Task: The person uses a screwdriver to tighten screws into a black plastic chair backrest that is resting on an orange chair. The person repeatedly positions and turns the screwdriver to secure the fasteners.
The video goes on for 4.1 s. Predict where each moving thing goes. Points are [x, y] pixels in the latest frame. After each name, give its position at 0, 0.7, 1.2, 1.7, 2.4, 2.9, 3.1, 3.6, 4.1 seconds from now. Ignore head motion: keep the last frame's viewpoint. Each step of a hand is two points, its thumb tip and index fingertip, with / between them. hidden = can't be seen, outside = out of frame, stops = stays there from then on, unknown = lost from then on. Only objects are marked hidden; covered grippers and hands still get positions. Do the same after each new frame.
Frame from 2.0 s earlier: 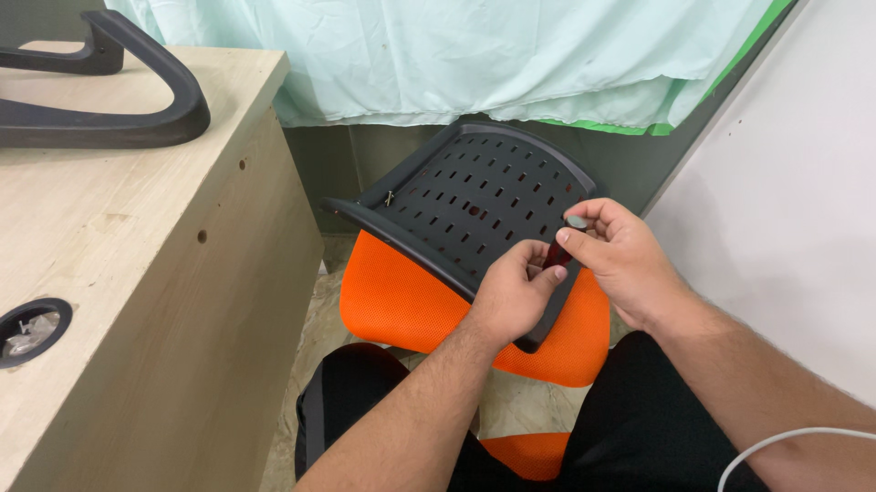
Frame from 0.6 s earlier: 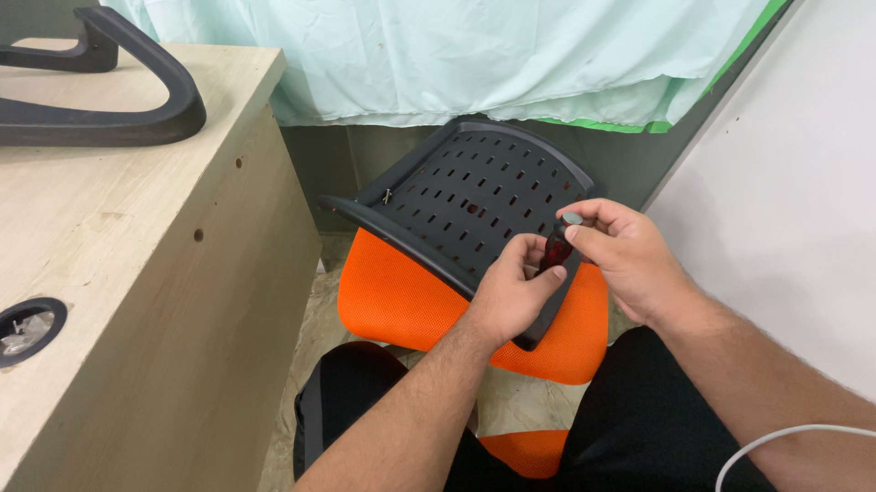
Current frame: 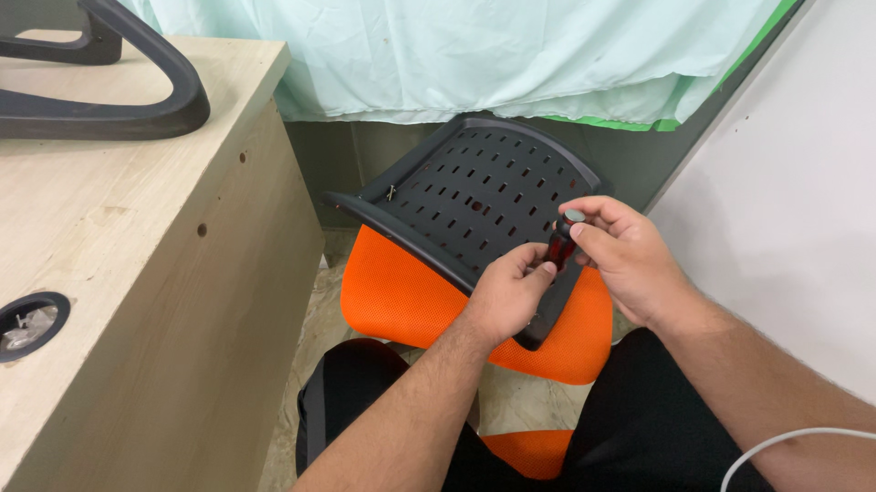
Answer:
red and black screwdriver: [560, 247] [509, 262] [500, 261] [493, 260] [460, 232] [490, 244] [521, 251] [581, 248] [566, 231]
black perforated plastic backrest: [475, 210] [474, 214] [478, 212] [479, 213] [482, 215] [476, 213] [473, 214] [466, 230] [473, 232]
orange swivel chair: [475, 283] [475, 283] [475, 283] [475, 283] [475, 283] [485, 278] [485, 278] [486, 286] [491, 291]
left hand: [556, 263]/[562, 255] [523, 278]/[510, 257] [521, 285]/[500, 275] [516, 280]/[494, 273] [488, 238]/[471, 241] [518, 250]/[500, 252] [547, 255]/[529, 251] [600, 254]/[587, 245] [581, 239]/[572, 232]
right hand: [573, 228]/[560, 214] [554, 284]/[549, 268] [534, 292]/[516, 272] [528, 286]/[528, 277] [506, 272]/[509, 274] [541, 284]/[544, 276] [563, 280]/[569, 271] [600, 275]/[605, 263] [582, 246]/[581, 243]

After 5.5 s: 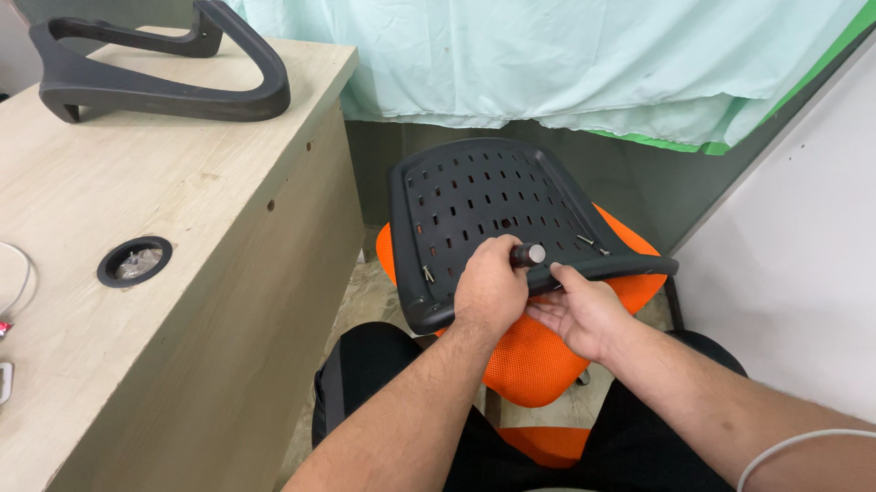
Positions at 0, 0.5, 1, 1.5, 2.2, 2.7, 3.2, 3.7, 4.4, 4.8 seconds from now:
red and black screwdriver: [524, 256] [574, 247] [581, 255] [582, 274] [585, 267] [600, 265] [600, 275] [598, 273] [600, 277] [612, 272]
black perforated plastic backrest: [501, 225] [512, 227] [534, 234] stops
left hand: [522, 267]/[520, 251] [573, 257]/[572, 242] [586, 264]/[581, 257] [590, 288]/[582, 283] [590, 283]/[588, 273] [556, 257]/[552, 250] [541, 321]/[542, 316] [550, 331]/[553, 325] stops
right hand: [556, 267]/[538, 275] [597, 248]/[585, 247] [643, 248]/[631, 248] [647, 258]/[670, 237] [587, 282]/[581, 265] [620, 265]/[609, 252] [617, 273]/[603, 261] [612, 271]/[600, 261] [613, 276]/[607, 271] [623, 269]/[621, 269]

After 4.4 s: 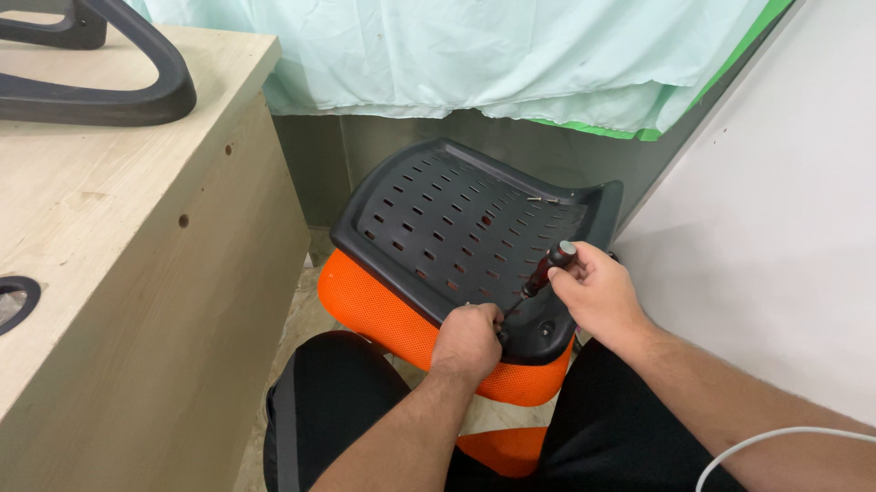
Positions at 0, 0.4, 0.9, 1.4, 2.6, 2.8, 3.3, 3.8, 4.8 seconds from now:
red and black screwdriver: [542, 273] [554, 267] [546, 254] [536, 260] [518, 259] [514, 255] [518, 263] stops
left hand: [485, 334]/[499, 321] [490, 332]/[497, 319] [509, 327]/[502, 314] [508, 325]/[512, 320] [500, 325]/[497, 316] [499, 323]/[504, 317] [503, 327]/[508, 319] stops
right hand: [554, 272]/[549, 266] [565, 264]/[563, 263] [559, 243]/[549, 227] [547, 252]/[537, 210] [532, 252]/[519, 206] [524, 248]/[515, 203] [521, 257]/[509, 215] [529, 253]/[507, 199] [519, 264]/[509, 217]

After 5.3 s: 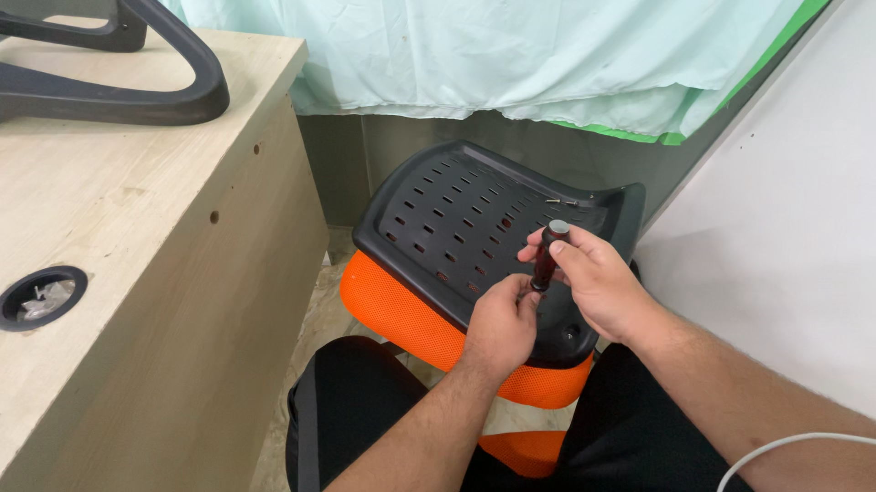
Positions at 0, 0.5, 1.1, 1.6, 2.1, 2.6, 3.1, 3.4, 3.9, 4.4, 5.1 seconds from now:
left hand: [538, 294]/[538, 288] [549, 287]/[539, 275] [549, 287]/[541, 278] [553, 286]/[540, 279] [552, 288]/[539, 272] [545, 277]/[541, 269] [547, 281]/[548, 275] [546, 280]/[546, 271] [552, 287]/[542, 278] [544, 286]/[533, 266] [529, 338]/[521, 325]
right hand: [555, 244]/[532, 241] [548, 253]/[535, 238] [560, 244]/[544, 236] [563, 238]/[544, 234] [573, 232]/[544, 230] [575, 237]/[544, 231] [570, 239]/[548, 235] [572, 243]/[545, 231] [555, 248]/[544, 236] [560, 240]/[551, 227] [556, 254]/[541, 224]

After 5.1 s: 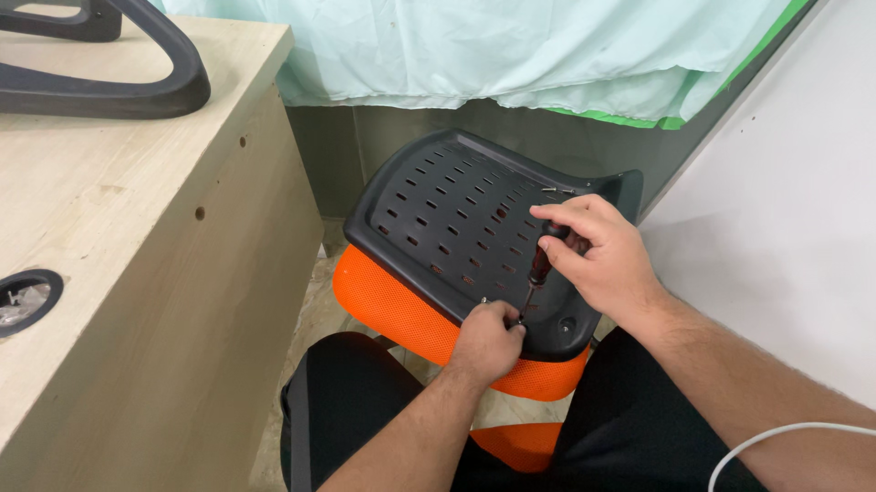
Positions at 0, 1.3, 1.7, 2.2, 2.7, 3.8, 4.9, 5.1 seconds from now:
left hand: [522, 329]/[514, 316] [523, 326]/[518, 323] [523, 325]/[521, 324] [518, 323]/[522, 316] [525, 331]/[515, 328] [560, 291]/[531, 264] [541, 277]/[533, 264] [539, 276]/[537, 264]

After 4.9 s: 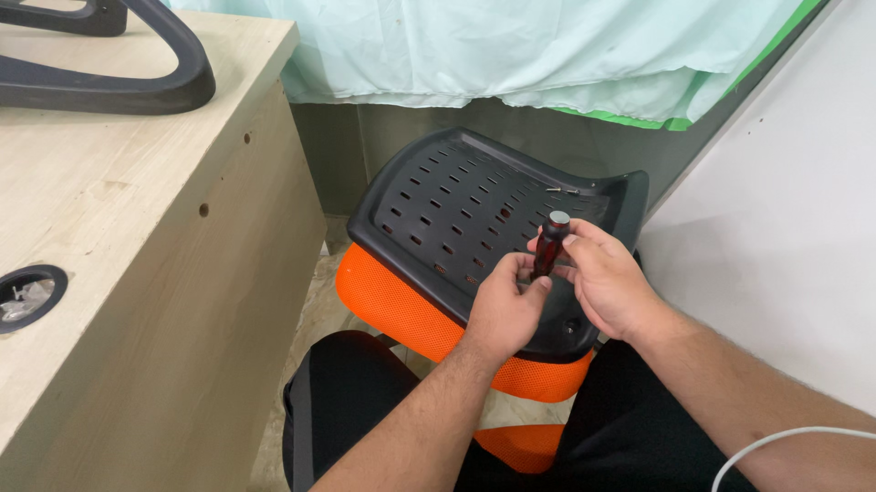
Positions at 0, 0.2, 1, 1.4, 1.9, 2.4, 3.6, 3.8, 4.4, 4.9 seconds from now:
left hand: [547, 279]/[539, 266] [546, 278]/[543, 266] [548, 278]/[543, 266] [547, 283]/[538, 270] [545, 279]/[545, 269] [546, 288]/[540, 275] [545, 281]/[546, 274] [548, 291]/[538, 279] [546, 288]/[535, 277] [544, 300]/[539, 280]
right hand: [563, 236]/[541, 232] [563, 242]/[541, 228] [563, 246]/[540, 224] [572, 229]/[543, 223] [572, 237]/[542, 226] [577, 232]/[553, 224] [573, 234]/[544, 222] [559, 234]/[546, 225] [559, 230]/[551, 218] [557, 253]/[537, 220]

